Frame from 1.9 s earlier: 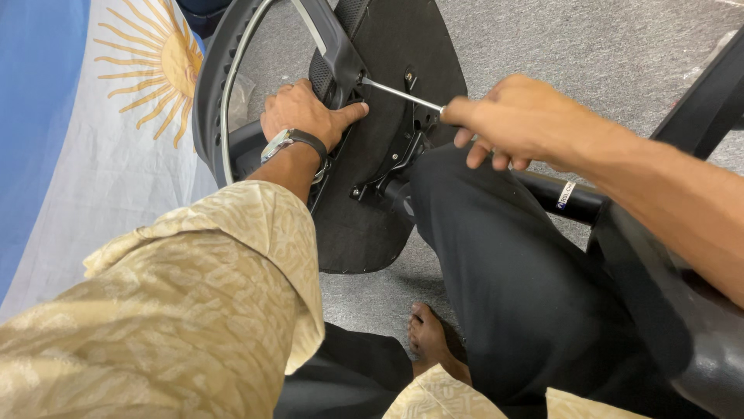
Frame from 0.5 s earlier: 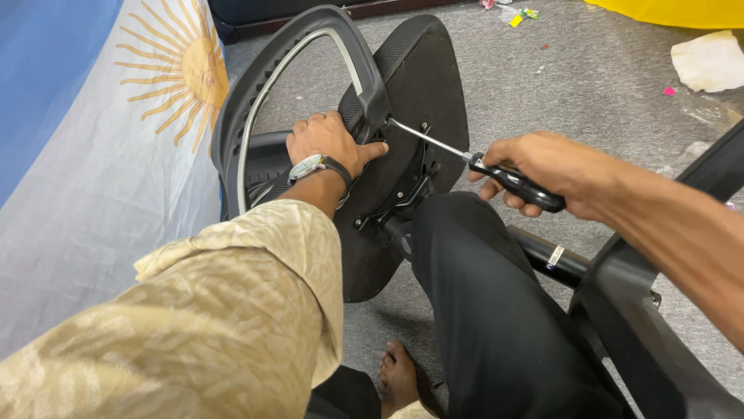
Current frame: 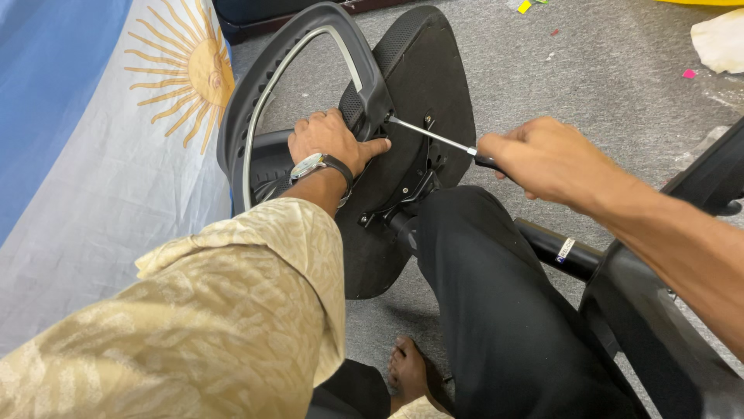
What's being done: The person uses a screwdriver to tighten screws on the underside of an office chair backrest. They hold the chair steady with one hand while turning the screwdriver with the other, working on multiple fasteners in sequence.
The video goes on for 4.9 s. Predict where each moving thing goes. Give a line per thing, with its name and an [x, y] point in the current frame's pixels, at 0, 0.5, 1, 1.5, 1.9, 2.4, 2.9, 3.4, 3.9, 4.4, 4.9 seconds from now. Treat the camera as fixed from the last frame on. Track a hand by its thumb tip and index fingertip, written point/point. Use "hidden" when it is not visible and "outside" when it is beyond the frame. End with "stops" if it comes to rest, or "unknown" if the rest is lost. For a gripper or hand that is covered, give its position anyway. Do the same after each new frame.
black-handled screwdriver: [479, 155] [477, 158] [476, 159] [469, 165] [471, 166] [466, 172] [466, 175] [469, 167] [468, 168] [463, 176] [469, 167]
left hand: [389, 147]/[334, 127] [390, 148]/[331, 124] [388, 147]/[345, 82] [376, 137]/[349, 96] stops
right hand: [485, 151]/[495, 155] [474, 175]/[485, 160] [475, 157]/[473, 171] [475, 152]/[461, 169] [472, 158]/[462, 170] [465, 166]/[459, 182] [458, 159]/[446, 176] [482, 154]/[460, 188] [484, 157]/[457, 189] [467, 173]/[467, 191] [467, 178]/[470, 178]

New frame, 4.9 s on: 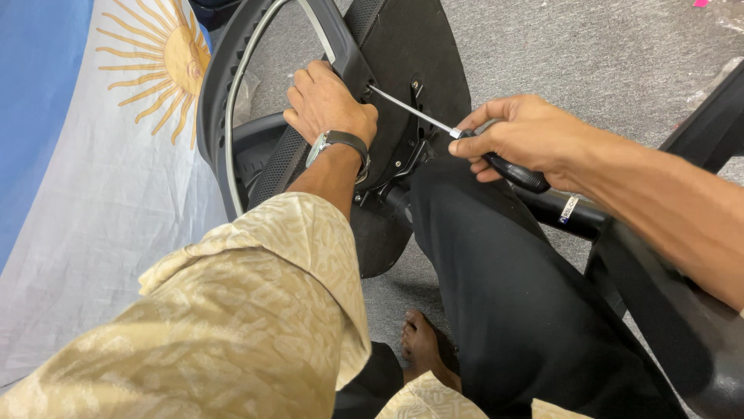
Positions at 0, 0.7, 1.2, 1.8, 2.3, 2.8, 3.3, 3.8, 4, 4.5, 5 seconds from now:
black-handled screwdriver: [459, 135] [457, 139] [465, 113] [468, 111] [466, 110] [461, 124] [461, 133] [463, 128] [464, 128] [463, 132] [461, 125]
right hand: [458, 146]/[462, 146] [454, 151]/[457, 152] [477, 98]/[468, 120] [479, 100]/[482, 125] [472, 119]/[474, 123] [470, 128]/[473, 138] [471, 131]/[473, 155] [469, 139]/[465, 138] [464, 126]/[462, 138] [459, 150]/[464, 138] [458, 112]/[452, 127]

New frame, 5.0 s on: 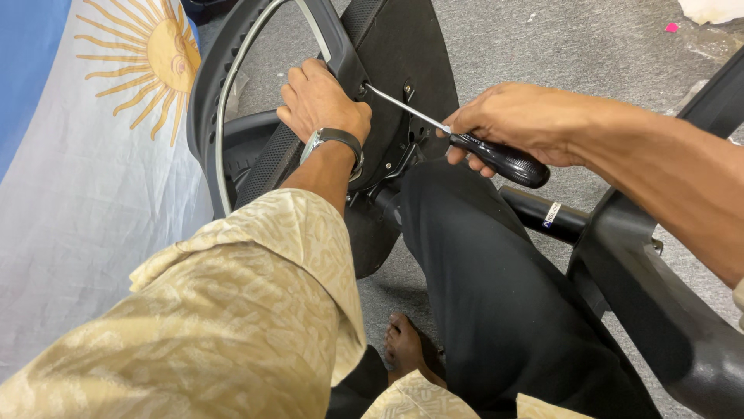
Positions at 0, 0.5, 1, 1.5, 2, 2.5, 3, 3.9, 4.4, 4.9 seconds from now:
black-handled screwdriver: [455, 135] [452, 137] [459, 132] [459, 127] [443, 151] [468, 107] [411, 93] [416, 88] [405, 85] [400, 79]
left hand: [353, 112]/[322, 71] [353, 115]/[322, 73] [357, 113]/[324, 72] [354, 110]/[323, 70] [353, 110]/[322, 70] [356, 109]/[322, 69] [358, 111]/[324, 76] [368, 108]/[325, 75] [366, 105]/[322, 74] [361, 108]/[321, 71]
right hand: [452, 122]/[445, 137] [431, 138]/[438, 149] [445, 136]/[443, 133] [451, 127]/[435, 107] [426, 163]/[442, 170] [443, 120]/[442, 131] [379, 90]/[375, 107] [369, 91]/[378, 100] [361, 97]/[374, 103] [367, 95]/[374, 90]

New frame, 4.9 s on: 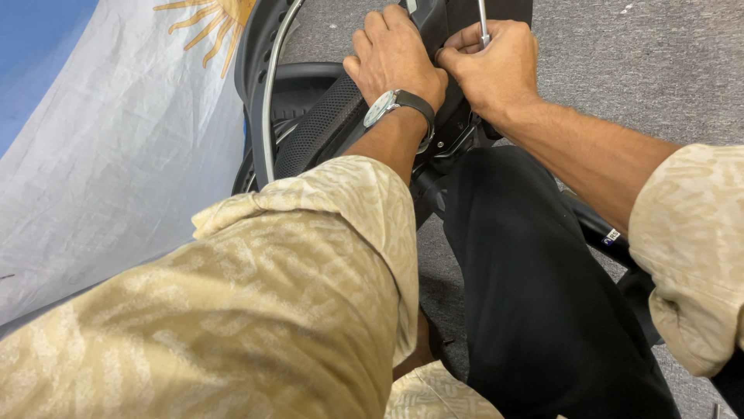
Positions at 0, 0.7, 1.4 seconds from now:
black-handled screwdriver: [486, 44] [483, 60] [482, 64]
left hand: [432, 70]/[399, 20] [429, 74]/[405, 23] [435, 88]/[407, 32]

